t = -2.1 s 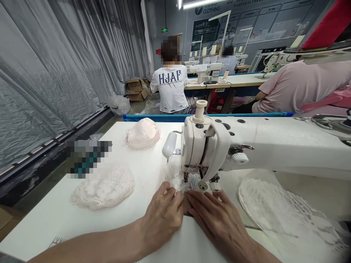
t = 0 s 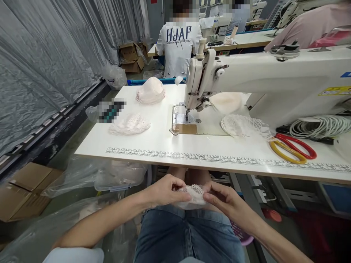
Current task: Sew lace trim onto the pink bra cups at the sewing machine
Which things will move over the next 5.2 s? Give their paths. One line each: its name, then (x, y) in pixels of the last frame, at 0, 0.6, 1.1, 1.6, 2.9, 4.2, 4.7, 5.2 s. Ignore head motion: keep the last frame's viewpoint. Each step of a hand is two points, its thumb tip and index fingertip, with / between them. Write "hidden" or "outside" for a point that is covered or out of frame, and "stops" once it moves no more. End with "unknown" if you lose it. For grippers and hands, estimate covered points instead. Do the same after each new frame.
white lace cup piece: (192, 197) (192, 195) (193, 202) (194, 197) (181, 202) (188, 201) (174, 148) (181, 133)
left hand: (194, 200)/(191, 200) (195, 195)/(191, 196) (199, 199)/(195, 201) (195, 203)/(193, 198) (189, 198)/(187, 199) (190, 194)/(188, 199) (185, 127)/(182, 132) (190, 122)/(188, 125)
right hand: (203, 193)/(205, 201) (197, 201)/(200, 207) (203, 209)/(198, 202) (195, 196)/(201, 200) (193, 196)/(195, 200) (191, 192)/(194, 194) (200, 135)/(196, 133) (199, 127)/(191, 128)

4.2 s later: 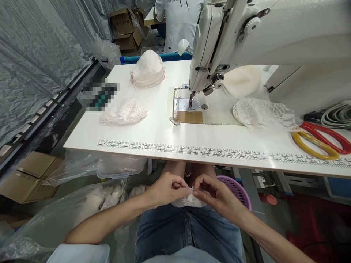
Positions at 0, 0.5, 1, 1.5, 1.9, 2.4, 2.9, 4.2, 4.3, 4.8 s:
white lace cup piece: (189, 199) (175, 142) (183, 122) (186, 119) (185, 112) (186, 103) (185, 97) (179, 127) (181, 124) (180, 142)
left hand: (192, 192)/(189, 196) (188, 115)/(184, 122) (194, 108)/(191, 112) (187, 102)/(189, 107) (183, 103)/(189, 107) (186, 101)/(192, 104) (185, 109)/(187, 115) (176, 118)/(180, 110) (173, 123)/(176, 116) (177, 163)/(185, 157)
right hand: (193, 191)/(196, 191) (207, 125)/(201, 123) (206, 114)/(195, 116) (206, 117)/(194, 117) (201, 116)/(191, 115) (196, 119)/(191, 112) (197, 118)/(194, 113) (197, 120)/(192, 117) (195, 127)/(193, 121) (194, 163)/(185, 154)

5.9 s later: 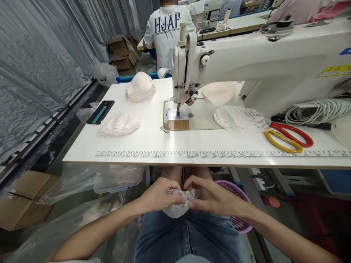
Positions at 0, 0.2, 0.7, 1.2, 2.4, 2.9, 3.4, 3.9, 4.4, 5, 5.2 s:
white lace cup piece: (179, 202) (179, 196) (161, 182) (163, 129) (157, 123) (157, 121) (158, 117) (158, 116) (160, 110) (162, 107) (161, 107)
left hand: (186, 200)/(181, 201) (184, 198)/(177, 197) (166, 162)/(165, 166) (175, 118)/(172, 118) (177, 120)/(179, 122) (177, 119)/(177, 120) (177, 118)/(178, 118) (177, 117)/(177, 118) (180, 114)/(176, 116) (176, 115)/(181, 118) (176, 115)/(181, 119)
right hand: (191, 202)/(186, 193) (186, 192)/(188, 193) (177, 173)/(180, 179) (190, 118)/(181, 117) (186, 119)/(175, 112) (193, 119)/(182, 118) (191, 122)/(182, 124) (191, 121)/(182, 125) (192, 121)/(181, 122) stops

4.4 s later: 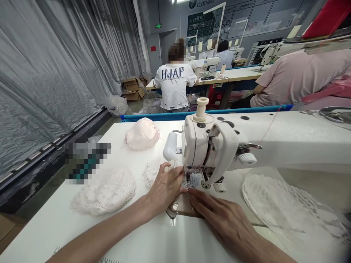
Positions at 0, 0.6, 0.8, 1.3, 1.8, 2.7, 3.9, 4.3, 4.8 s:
white lace cup piece: (161, 174) (163, 172) (163, 171) (162, 170) (162, 165) (215, 235) outside outside outside
white lace and mesh panel: hidden hidden hidden hidden hidden (299, 202) outside outside outside
left hand: (188, 184)/(182, 184) (184, 191)/(190, 195) (183, 190)/(190, 196) (182, 188)/(189, 192) (181, 183)/(189, 183) outside unknown
right hand: (209, 206)/(190, 201) (208, 209)/(191, 203) (209, 210)/(191, 203) (211, 209)/(190, 198) (210, 205)/(192, 198) (324, 210)/(318, 220) outside outside outside

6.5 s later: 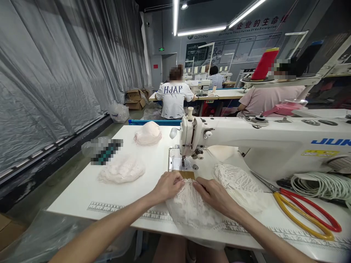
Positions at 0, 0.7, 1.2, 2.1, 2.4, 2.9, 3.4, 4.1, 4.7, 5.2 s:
white lace cup piece: (189, 203) (186, 193) (184, 178) (186, 173) (186, 171) (186, 171) (186, 171) (186, 171) (187, 171) (182, 168)
white lace and mesh panel: (197, 208) (191, 198) (190, 184) (192, 175) (191, 171) (191, 171) (191, 170) (193, 169) (194, 169) (187, 169)
left hand: (184, 180)/(182, 187) (179, 171)/(183, 174) (181, 165)/(181, 169) (185, 181)/(181, 183) (181, 176)/(186, 177) (183, 179)/(183, 181) (184, 175)/(182, 176) (180, 179)/(183, 184) (180, 180)/(182, 185) (184, 180)/(187, 184)
right hand: (194, 182)/(202, 193) (189, 184)/(187, 182) (190, 170)/(187, 166) (185, 198)/(188, 187) (192, 178)/(191, 182) (191, 178)/(191, 183) (190, 177)/(188, 179) (192, 183)/(188, 188) (190, 187)/(186, 190) (188, 200)/(189, 190)

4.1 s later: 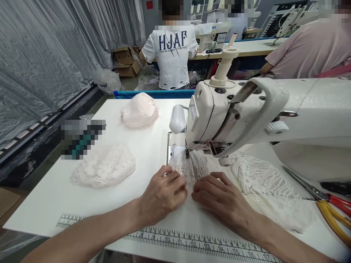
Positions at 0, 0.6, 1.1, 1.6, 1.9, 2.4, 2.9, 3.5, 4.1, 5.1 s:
white lace cup piece: (193, 172) (194, 172) (187, 169) (188, 159) (189, 161) (187, 161) (186, 155) (188, 155) (187, 149) (150, 201)
white lace and mesh panel: (204, 169) (204, 171) (195, 170) (197, 161) (196, 162) (195, 164) (194, 157) (198, 156) (197, 153) (156, 203)
left hand: (184, 186)/(187, 192) (183, 188)/(186, 193) (190, 192)/(194, 193) (188, 168)/(191, 163) (187, 174)/(190, 170) (186, 174)/(190, 170) (185, 164)/(191, 160) (183, 169)/(184, 172) (177, 162)/(182, 165) (147, 253)/(157, 248)
right hand: (202, 194)/(195, 198) (199, 200)/(192, 203) (196, 223)/(195, 199) (196, 189)/(192, 162) (197, 192)/(193, 162) (195, 184)/(194, 159) (196, 180)/(192, 158) (197, 193)/(192, 173) (197, 183)/(194, 168) (196, 202)/(188, 202)

